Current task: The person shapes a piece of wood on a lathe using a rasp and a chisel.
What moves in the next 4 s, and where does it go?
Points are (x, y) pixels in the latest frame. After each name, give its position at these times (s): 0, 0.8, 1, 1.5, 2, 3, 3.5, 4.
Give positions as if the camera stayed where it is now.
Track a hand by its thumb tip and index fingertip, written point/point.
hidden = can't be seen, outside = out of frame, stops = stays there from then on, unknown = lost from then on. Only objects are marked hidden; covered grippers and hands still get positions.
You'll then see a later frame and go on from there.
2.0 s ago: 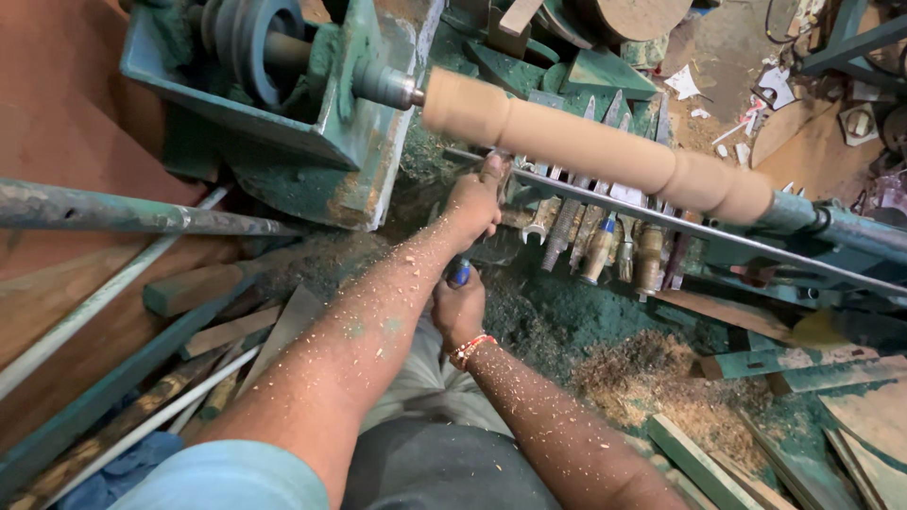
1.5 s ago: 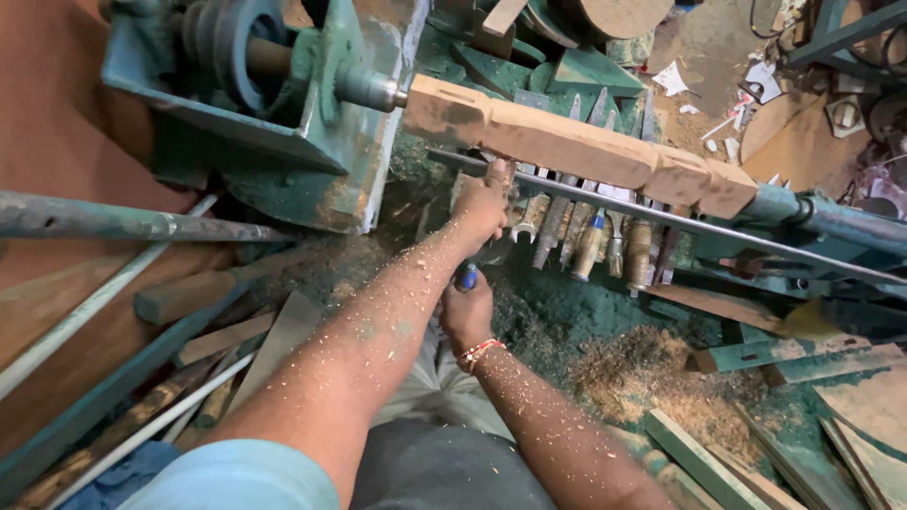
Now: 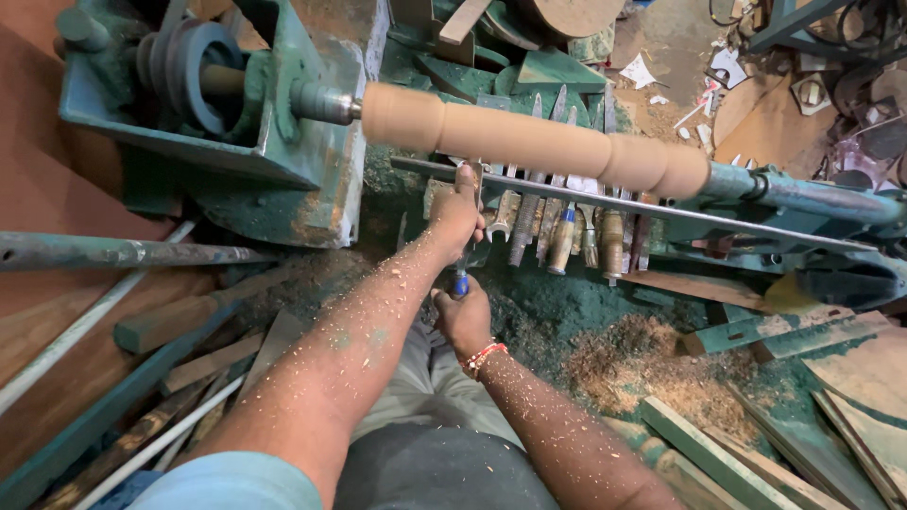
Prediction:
blue-handled chisel: (466, 246) (482, 248) (473, 247) (447, 243) (457, 245) (468, 251) (481, 253) (495, 256)
left hand: (466, 166)/(477, 210) (494, 167)/(503, 210) (484, 163)/(492, 211) (454, 159)/(462, 199) (468, 159)/(472, 203) (470, 165)/(477, 208) (492, 167)/(493, 210) (505, 171)/(511, 214)
right hand: (434, 291)/(442, 288) (452, 289)/(457, 292) (443, 286)/(446, 286) (418, 284)/(423, 288) (427, 286)/(430, 287) (437, 292)/(442, 292) (447, 294)/(454, 295) (461, 293)/(467, 296)

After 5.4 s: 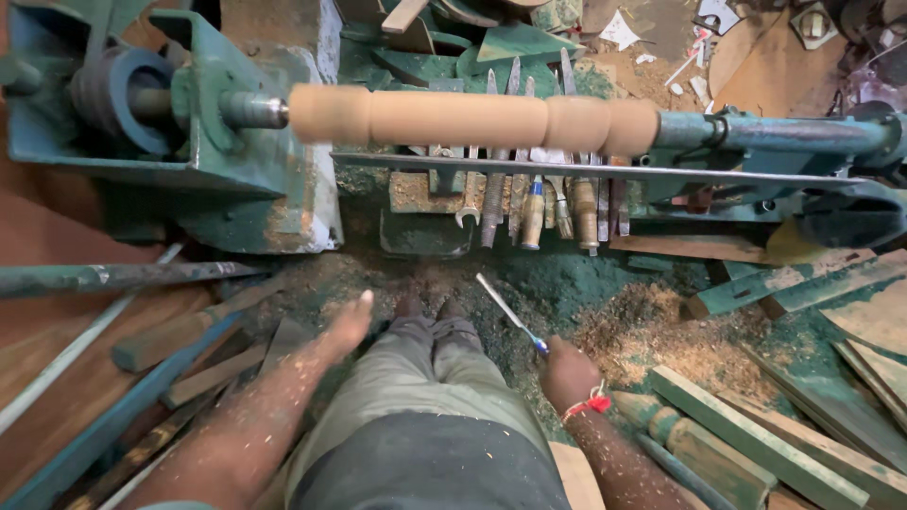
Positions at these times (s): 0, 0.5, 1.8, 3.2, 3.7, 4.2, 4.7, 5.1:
blue-handled chisel: (520, 324) (482, 289) (483, 237) (453, 237) (490, 240) (510, 245) (511, 239) (503, 236)
left hand: (369, 293)/(370, 319) (455, 225)/(485, 237) (503, 158)/(509, 204) (454, 157)/(468, 199) (501, 156)/(508, 202) (527, 158)/(531, 192) (534, 157)/(536, 200) (530, 156)/(532, 202)
right hand: (538, 358)/(550, 354) (477, 336)/(487, 314) (443, 274)/(453, 273) (422, 277)/(427, 271) (459, 276)/(460, 275) (475, 277)/(486, 286) (475, 274)/(484, 281) (464, 269)/(474, 273)

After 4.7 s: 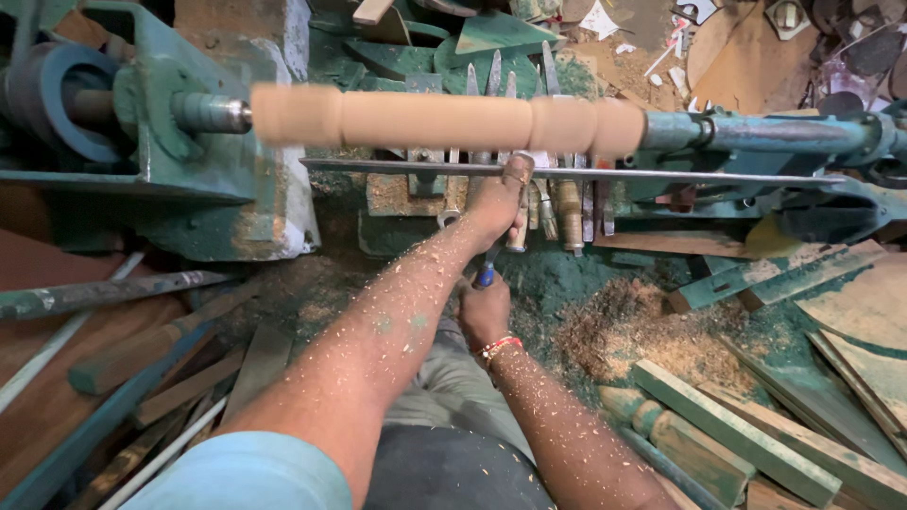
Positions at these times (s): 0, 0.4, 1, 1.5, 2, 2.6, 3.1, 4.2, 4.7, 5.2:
blue-handled chisel: (496, 244) (487, 241) (457, 240) (430, 240) (409, 238) (436, 276) (487, 351) (588, 258) (600, 254) (624, 251)
left hand: (518, 158)/(521, 203) (514, 157)/(517, 204) (473, 153)/(481, 198) (429, 153)/(445, 199) (406, 150)/(426, 194) (396, 204)/(428, 236) (405, 327)/(419, 324) (598, 186)/(606, 215) (610, 174)/(619, 205) (633, 168)/(643, 204)
right hand: (459, 280)/(468, 287) (447, 275)/(458, 279) (419, 279)/(428, 284) (397, 282)/(402, 276) (379, 279)/(390, 276) (435, 315)/(451, 310) (508, 386)/(515, 379) (558, 296)/(569, 305) (572, 293)/(585, 301) (596, 290)/(606, 295)

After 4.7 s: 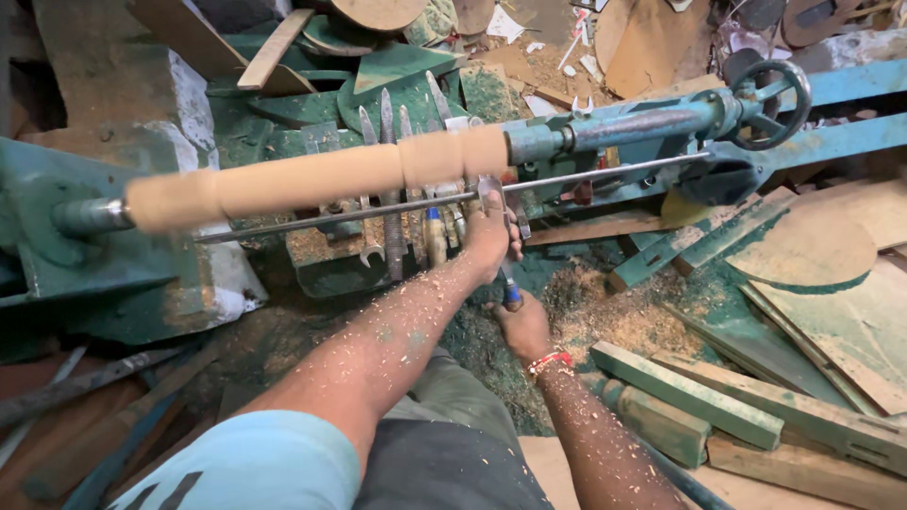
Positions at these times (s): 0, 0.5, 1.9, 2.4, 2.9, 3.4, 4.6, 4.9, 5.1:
blue-handled chisel: (505, 266) (526, 259) (508, 263) (515, 263) (498, 269) (502, 268) (496, 267) stops
left hand: (494, 191)/(510, 218) (515, 182)/(534, 212) (498, 184)/(520, 214) (505, 183)/(524, 216) (485, 188)/(505, 221) (485, 188)/(506, 219) (483, 185)/(503, 218) (474, 187)/(495, 221) (472, 186)/(495, 220)
right hand: (489, 306)/(503, 311) (510, 300)/(521, 302) (490, 304)/(505, 308) (499, 302)/(514, 305) (482, 306)/(493, 307) (484, 306)/(496, 310) (480, 303)/(490, 304) (474, 305)/(489, 307) (473, 305)/(484, 305)

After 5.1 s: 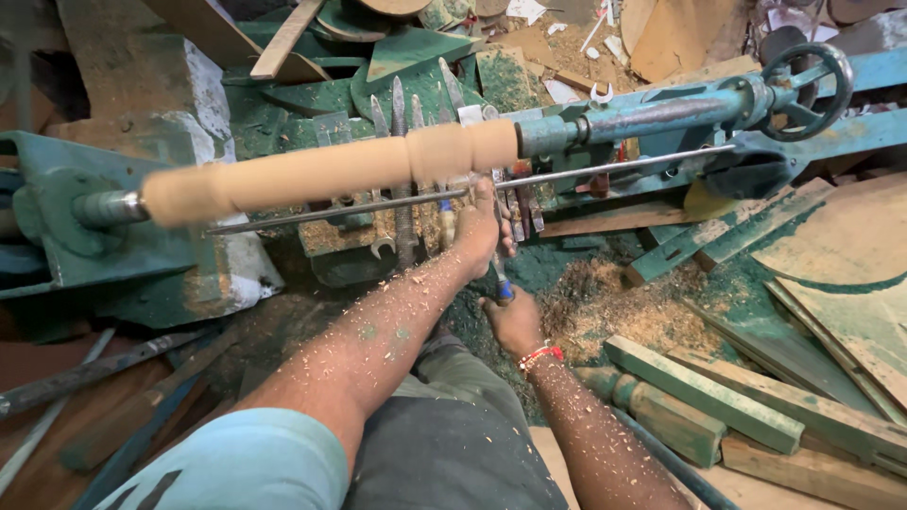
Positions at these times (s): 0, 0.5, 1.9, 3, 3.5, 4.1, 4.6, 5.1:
blue-handled chisel: (499, 264) (502, 264) (543, 257) (525, 255) (481, 225) (288, 383) (311, 369) (459, 260)
spoked metal tailstock handwheel: (804, 92) (804, 92) (804, 92) (804, 92) (804, 92) (821, 79) (813, 89) (795, 100)
left hand: (481, 181)/(504, 216) (485, 179)/(508, 216) (503, 206)/(540, 225) (507, 169)/(531, 205) (493, 226)/(490, 254) (298, 374)/(297, 404) (320, 372)/(308, 388) (473, 259)/(468, 276)
right hand: (481, 300)/(493, 301) (486, 299)/(499, 298) (561, 295)/(564, 285) (507, 291)/(524, 297) (697, 192)/(675, 194) (864, 103)/(838, 99) (863, 62)/(853, 84) (532, 328)/(534, 301)

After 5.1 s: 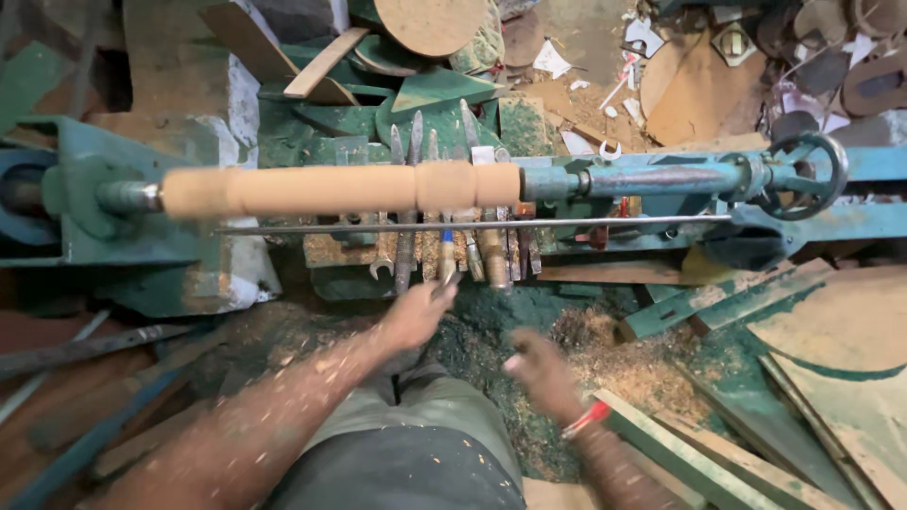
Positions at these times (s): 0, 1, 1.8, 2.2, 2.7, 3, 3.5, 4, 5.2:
blue-handled chisel: (444, 288) (498, 292) (480, 295) (471, 297) (467, 298) (471, 296) (479, 294) (510, 307) (503, 293)
left hand: (457, 288)/(451, 305) (489, 206)/(506, 245) (474, 210)/(490, 249) (465, 212)/(481, 250) (462, 211)/(476, 251) (467, 212)/(481, 249) (473, 209)/(488, 247) (480, 257)/(509, 283) (492, 212)/(511, 258)
right hand: (508, 364)/(513, 336) (478, 335)/(494, 342) (461, 337)/(475, 341) (453, 339)/(468, 342) (448, 340)/(462, 345) (451, 338)/(466, 340) (460, 333)/(475, 341) (511, 352)/(521, 351) (482, 331)/(497, 333)

